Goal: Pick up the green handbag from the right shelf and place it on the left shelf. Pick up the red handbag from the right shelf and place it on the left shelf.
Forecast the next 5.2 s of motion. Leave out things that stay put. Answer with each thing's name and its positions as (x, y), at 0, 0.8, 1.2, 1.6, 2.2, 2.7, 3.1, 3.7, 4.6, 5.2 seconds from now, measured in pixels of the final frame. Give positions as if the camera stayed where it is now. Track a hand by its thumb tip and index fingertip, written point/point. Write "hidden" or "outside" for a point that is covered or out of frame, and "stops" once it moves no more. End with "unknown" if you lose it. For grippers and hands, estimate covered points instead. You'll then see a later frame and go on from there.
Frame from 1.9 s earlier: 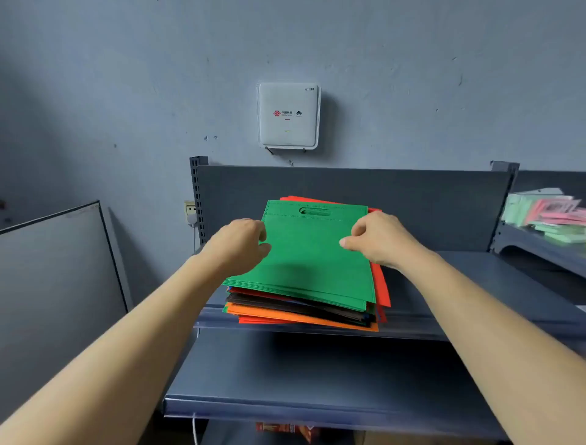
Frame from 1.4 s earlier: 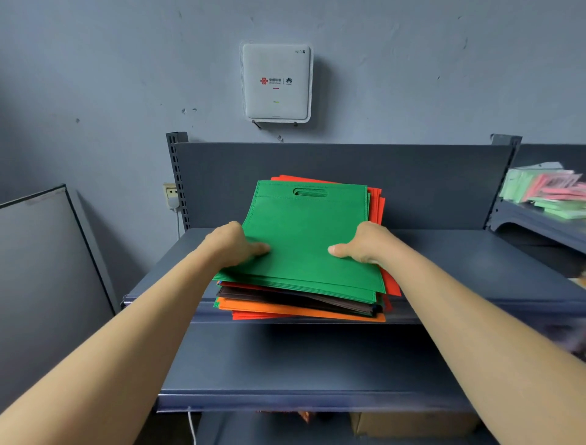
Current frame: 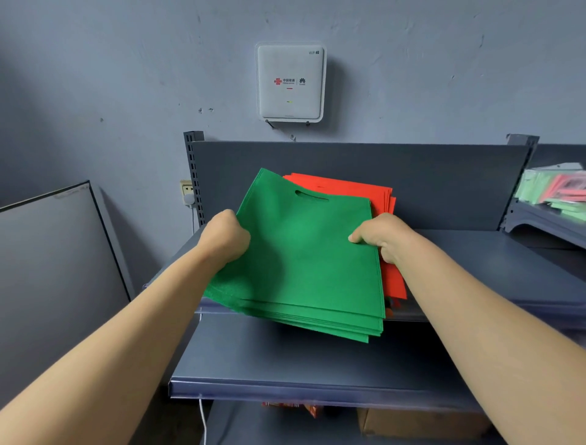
stack of green handbags: (304, 255) (150, 282) hidden hidden hidden hidden hidden hidden hidden hidden
left hand: (236, 235)/(237, 227) (46, 277)/(21, 237) unknown
right hand: (350, 242)/(360, 236) (217, 234)/(229, 213) outside unknown

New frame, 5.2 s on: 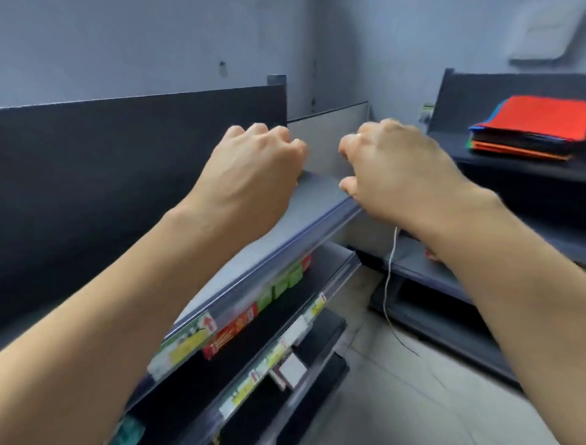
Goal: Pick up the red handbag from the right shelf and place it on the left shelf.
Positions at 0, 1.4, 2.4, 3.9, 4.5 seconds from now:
stack of red handbags: (540, 117) (540, 117) (538, 109) (548, 107) (563, 114)
left hand: (287, 166)/(290, 151) (518, 99)/(517, 97) (500, 122)/(488, 119) (507, 109)/(512, 101) (516, 116)/(520, 117)
right hand: (355, 162)/(348, 149) outside (554, 120)/(574, 127) (568, 123)/(585, 121) outside

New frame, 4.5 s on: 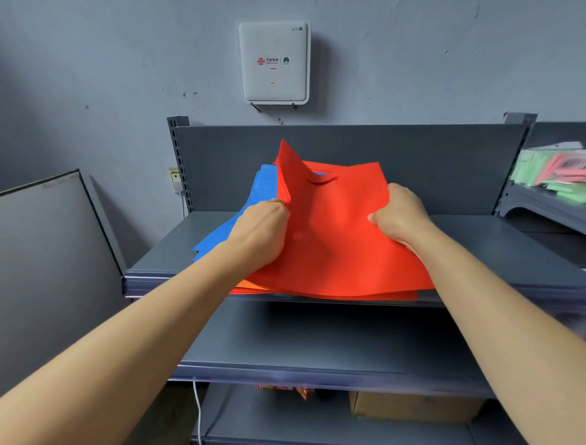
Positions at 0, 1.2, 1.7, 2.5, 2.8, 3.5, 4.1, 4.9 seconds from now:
stack of red handbags: (331, 234) outside hidden hidden hidden hidden hidden hidden
left hand: (265, 224)/(277, 218) outside unknown
right hand: (376, 213)/(383, 203) (107, 273)/(76, 204) unknown

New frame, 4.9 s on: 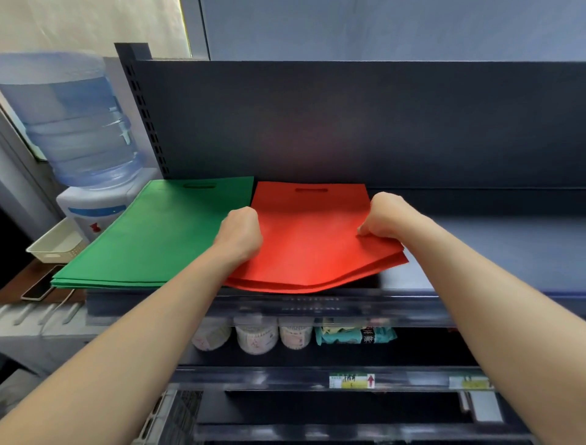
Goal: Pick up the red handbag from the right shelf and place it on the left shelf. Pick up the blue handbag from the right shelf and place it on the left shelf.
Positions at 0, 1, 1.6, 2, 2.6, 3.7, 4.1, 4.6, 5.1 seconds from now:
stack of red handbags: (311, 234) (299, 232) stops
left hand: (241, 234)/(249, 238) (435, 175)/(446, 154) outside unknown
right hand: (355, 230)/(370, 220) (492, 194)/(508, 193) outside unknown

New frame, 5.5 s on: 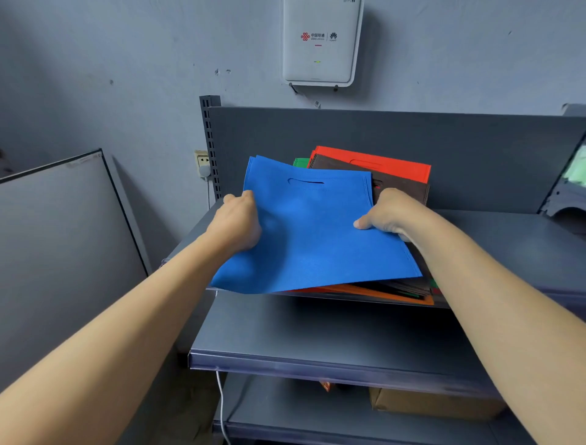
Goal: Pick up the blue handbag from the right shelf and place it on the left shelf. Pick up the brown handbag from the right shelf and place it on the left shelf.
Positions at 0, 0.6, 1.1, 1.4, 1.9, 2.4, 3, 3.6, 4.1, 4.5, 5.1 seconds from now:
stack of blue handbags: (309, 228) (235, 214) (45, 265) outside hidden hidden hidden hidden hidden hidden hidden
left hand: (243, 220)/(247, 204) (162, 200)/(175, 179) outside unknown
right hand: (354, 223)/(370, 212) (281, 185)/(274, 166) (122, 214)/(97, 177) outside unknown

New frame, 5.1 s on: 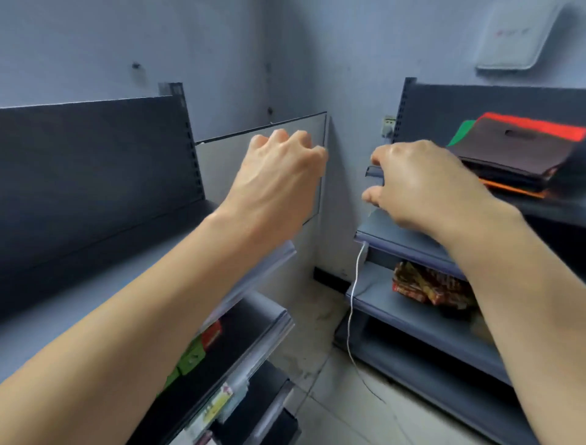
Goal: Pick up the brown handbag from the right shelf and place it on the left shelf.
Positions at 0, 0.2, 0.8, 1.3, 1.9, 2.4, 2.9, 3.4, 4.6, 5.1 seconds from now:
stack of brown handbags: (511, 149) (511, 149) (511, 149) (511, 149) (501, 150) (500, 154) (491, 157) (462, 153) (412, 137) (347, 148)
left hand: (297, 170)/(314, 156) (385, 152)/(399, 139) (430, 122)/(440, 116) (456, 135)/(456, 133) (467, 150)/(449, 146) (460, 145)/(466, 140) (452, 141)/(455, 139) (422, 145)/(420, 147) (373, 139)/(374, 131) (306, 160)/(305, 154)
right hand: (367, 184)/(377, 171) (459, 159)/(474, 147) (506, 120)/(527, 115) (530, 139)/(553, 139) (523, 156)/(548, 159) (526, 157)/(544, 165) (525, 156)/(547, 158) (495, 154)/(513, 160) (451, 138)/(449, 128) (371, 142)/(366, 129)

